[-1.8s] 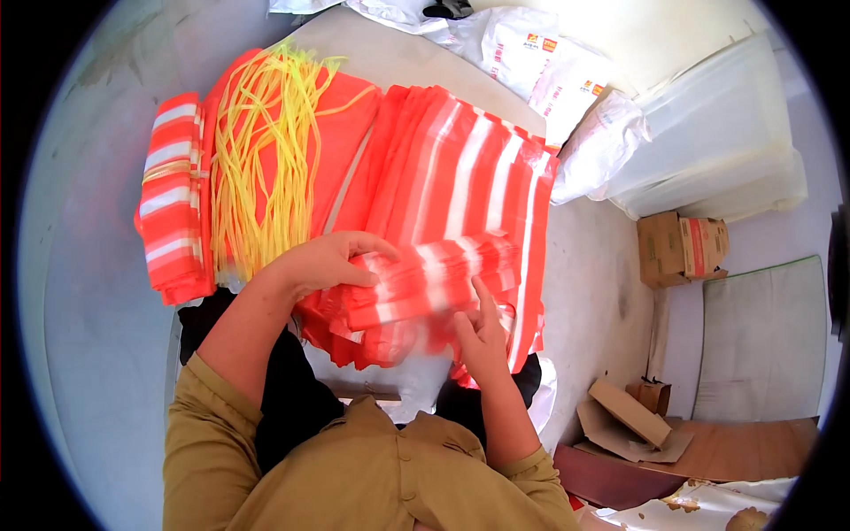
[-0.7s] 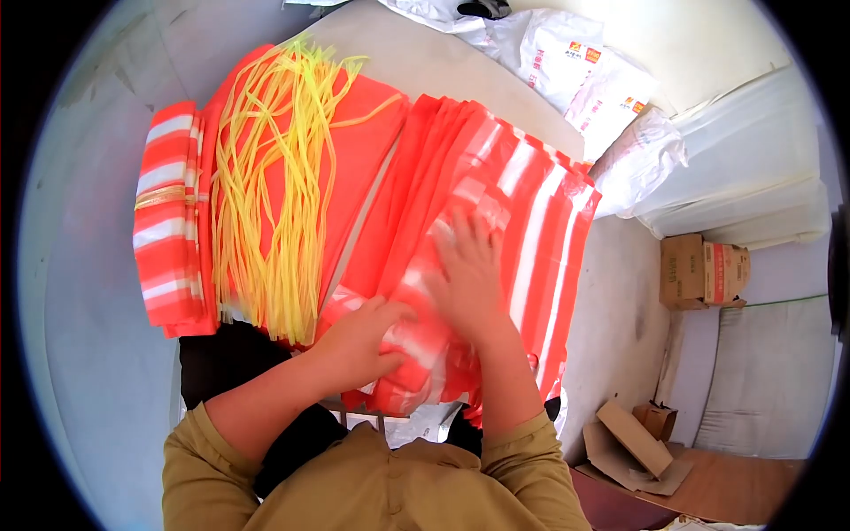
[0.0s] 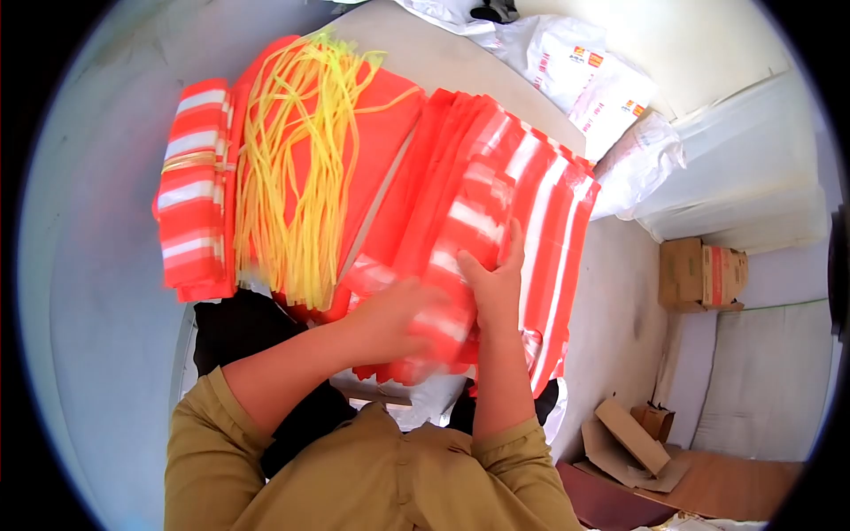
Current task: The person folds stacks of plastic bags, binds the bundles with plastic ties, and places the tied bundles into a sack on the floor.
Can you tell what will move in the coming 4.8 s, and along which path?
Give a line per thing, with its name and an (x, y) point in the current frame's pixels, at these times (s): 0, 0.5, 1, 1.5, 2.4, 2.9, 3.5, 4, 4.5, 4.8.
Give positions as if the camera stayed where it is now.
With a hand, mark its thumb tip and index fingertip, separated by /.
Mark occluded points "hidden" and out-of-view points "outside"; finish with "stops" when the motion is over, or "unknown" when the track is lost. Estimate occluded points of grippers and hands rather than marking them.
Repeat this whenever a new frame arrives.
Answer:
folded bundle of red and white striped bags: (458, 265) (450, 260) (481, 258) (467, 260) (443, 264) (437, 267) (439, 269) (430, 279) stops
yellow plastic tie: hidden (350, 147) (377, 165) (442, 220) (428, 191) (420, 191) (391, 201) (432, 214) (447, 212) (439, 230)
left hand: (428, 344)/(445, 303) (351, 200)/(349, 181) (382, 193)/(378, 184) (446, 221)/(450, 244) (448, 233)/(437, 225) (447, 243)/(443, 218) (438, 250)/(417, 230) (437, 245)/(426, 224) (420, 241)/(423, 226) (434, 243)/(443, 227)
right hand: (465, 255)/(513, 220) (459, 254)/(508, 216) (498, 252)/(507, 224) (484, 258)/(507, 215) (456, 250)/(501, 218) (479, 269)/(490, 240) (487, 299)/(494, 301) (445, 252)/(440, 233) (443, 243)/(446, 223) (440, 249)/(443, 232)

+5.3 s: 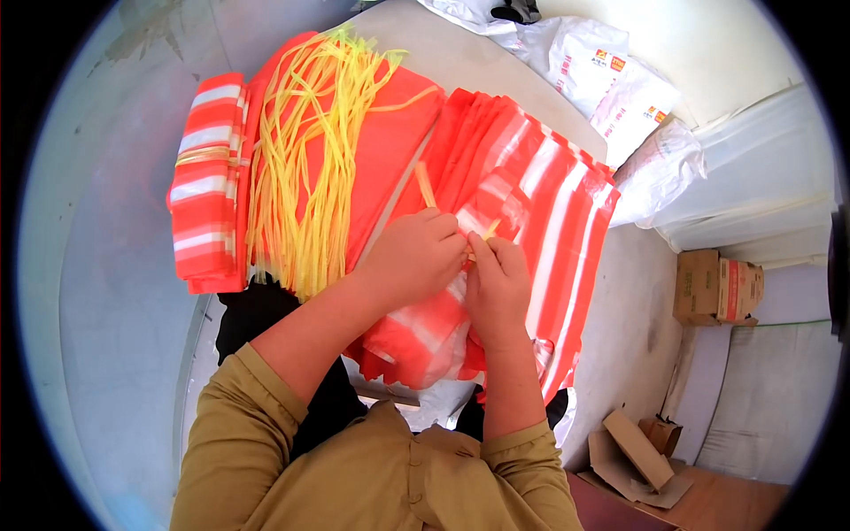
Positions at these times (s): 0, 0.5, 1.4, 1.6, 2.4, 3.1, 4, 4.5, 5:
yellow plastic tie: (471, 250) (481, 255) (463, 251) (463, 251) (457, 235) (477, 251) (465, 247) (464, 255) (468, 261)
left hand: (455, 256)/(453, 249) (449, 255)/(454, 245) (443, 240)/(420, 233) (441, 237)/(420, 233) (453, 262)/(440, 254) (454, 249)/(455, 243) (454, 249)/(452, 244) (451, 242)/(452, 240) (440, 256)/(437, 240)
right hand: (474, 260)/(473, 244) (472, 259)/(472, 247) (479, 276)/(484, 254) (484, 278)/(486, 260) (453, 258)/(457, 253) (464, 256)/(463, 248) (469, 255)/(479, 229) (477, 268)/(489, 247) (479, 298)/(495, 266)

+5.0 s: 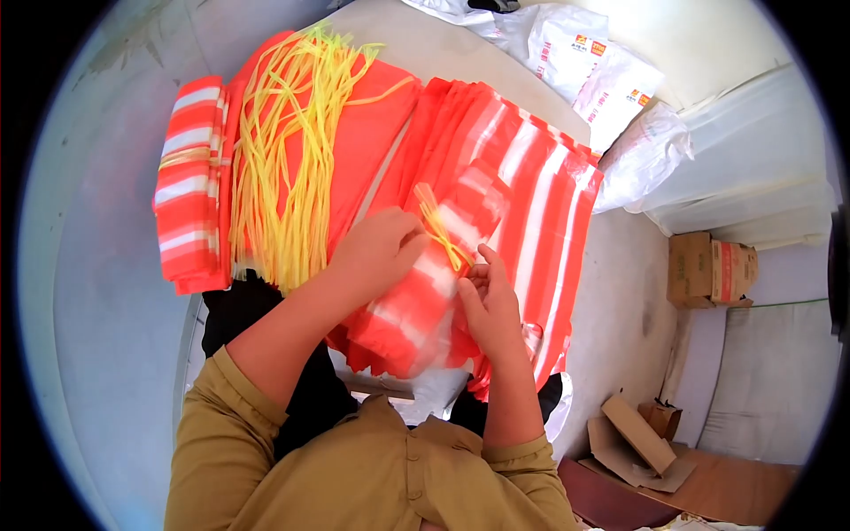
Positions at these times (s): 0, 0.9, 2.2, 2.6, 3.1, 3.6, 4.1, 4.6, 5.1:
folded bundle of red and white striped bags: (436, 269) (492, 312) (542, 421) (534, 416) (537, 416) (548, 412) stops
yellow plastic tie: (449, 247) (485, 284) (517, 414) (500, 412) stops
left hand: (419, 242)/(415, 226) (471, 275)/(469, 270) (460, 278)/(481, 244) (470, 281)/(486, 246) (475, 287)/(484, 246) (476, 286)/(484, 246) (479, 288)/(486, 247) stops
right hand: (461, 283)/(477, 251) (457, 363)/(494, 316) (501, 436)/(508, 426) (485, 432)/(491, 423) (479, 426)/(476, 428) (473, 404)/(467, 401) (473, 404)/(468, 402) (481, 401)/(487, 397) (476, 395)/(471, 393)

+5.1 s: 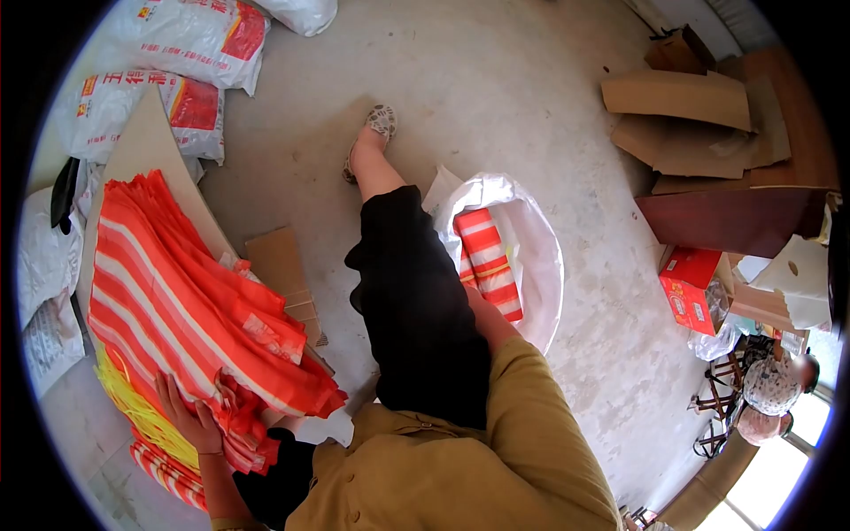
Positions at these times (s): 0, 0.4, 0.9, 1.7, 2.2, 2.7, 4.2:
left hand: (195, 397)/(168, 373) (195, 397)/(168, 374) (198, 404)/(167, 381) (184, 416)/(155, 390) (178, 416)/(151, 394) (186, 431)/(163, 418) (152, 430)/(153, 412)
right hand: (446, 291)/(445, 290) (460, 281)/(454, 285) (491, 270)/(489, 264) (195, 378)/(161, 359) (213, 406)/(194, 403) (194, 395)/(191, 397) (166, 390)/(164, 382)

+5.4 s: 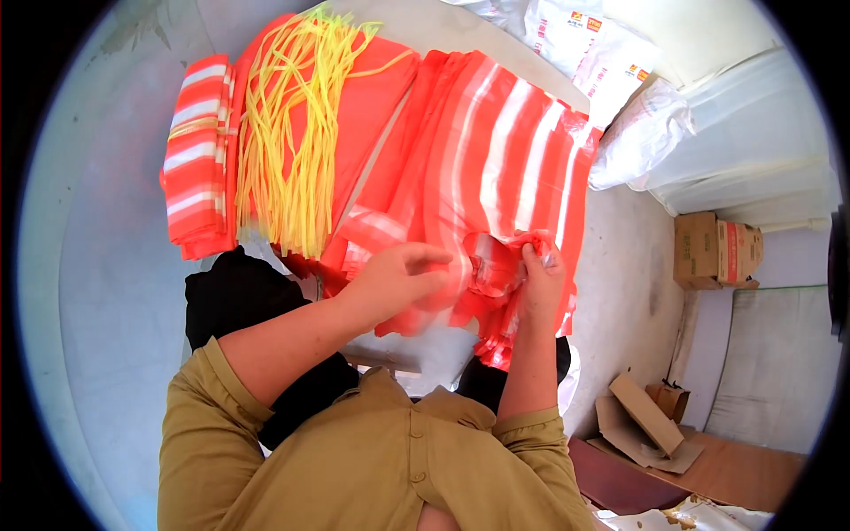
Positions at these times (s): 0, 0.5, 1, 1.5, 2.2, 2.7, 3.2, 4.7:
left hand: (443, 276)/(445, 258) (426, 280)/(427, 264) (456, 240)/(459, 225) (491, 231)/(495, 218) (464, 296)/(476, 284) (466, 295)/(471, 287) (465, 294)/(472, 283) (411, 258)/(413, 203)
right hand: (526, 242)/(526, 234) (516, 255)/(520, 244) (491, 293)/(498, 278) (494, 291)/(502, 277) (503, 250)/(501, 236) (504, 236)/(495, 229) (499, 254)/(494, 243) (457, 250)/(472, 220)

